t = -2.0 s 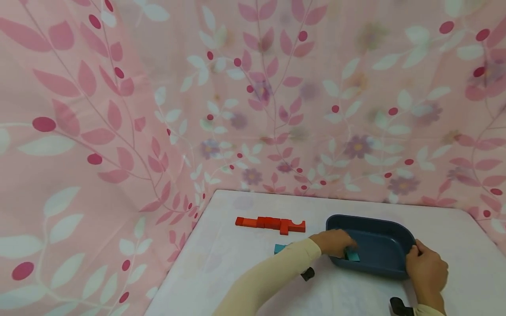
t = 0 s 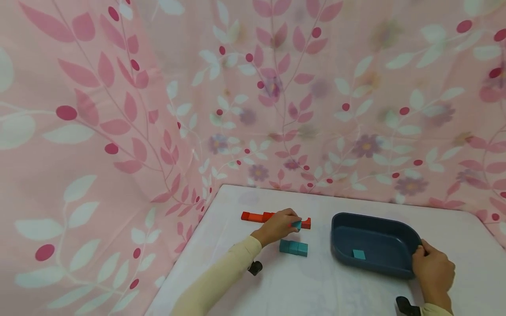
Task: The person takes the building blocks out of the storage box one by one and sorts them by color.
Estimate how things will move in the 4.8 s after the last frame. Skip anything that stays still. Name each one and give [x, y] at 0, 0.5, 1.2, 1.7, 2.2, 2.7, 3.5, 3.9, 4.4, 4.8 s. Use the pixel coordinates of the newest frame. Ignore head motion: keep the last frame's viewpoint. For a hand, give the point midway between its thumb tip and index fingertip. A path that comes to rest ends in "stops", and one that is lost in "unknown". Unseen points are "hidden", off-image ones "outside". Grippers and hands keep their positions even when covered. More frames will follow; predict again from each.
teal cube block: [297, 225] [274, 231] [276, 243] stops
left hand: [299, 228] [277, 233] [278, 244] [278, 245] [284, 238] [318, 229] [364, 251] [364, 254] [361, 254] [360, 249]

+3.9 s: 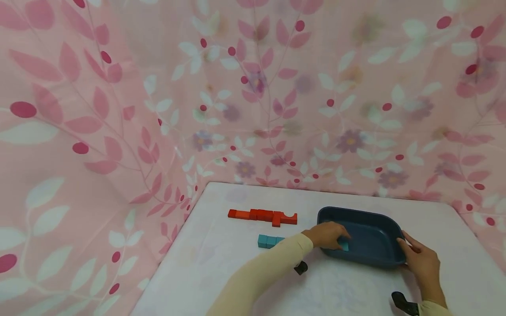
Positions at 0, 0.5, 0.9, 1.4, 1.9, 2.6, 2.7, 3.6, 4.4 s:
teal cube block: [343, 246] [343, 245] [342, 241] [329, 227] [299, 222] [257, 226] [254, 228] [255, 238] [254, 238]
left hand: [348, 249] [345, 248] [344, 244] [330, 231] [299, 223] [257, 229] [254, 230] [255, 239] [256, 240]

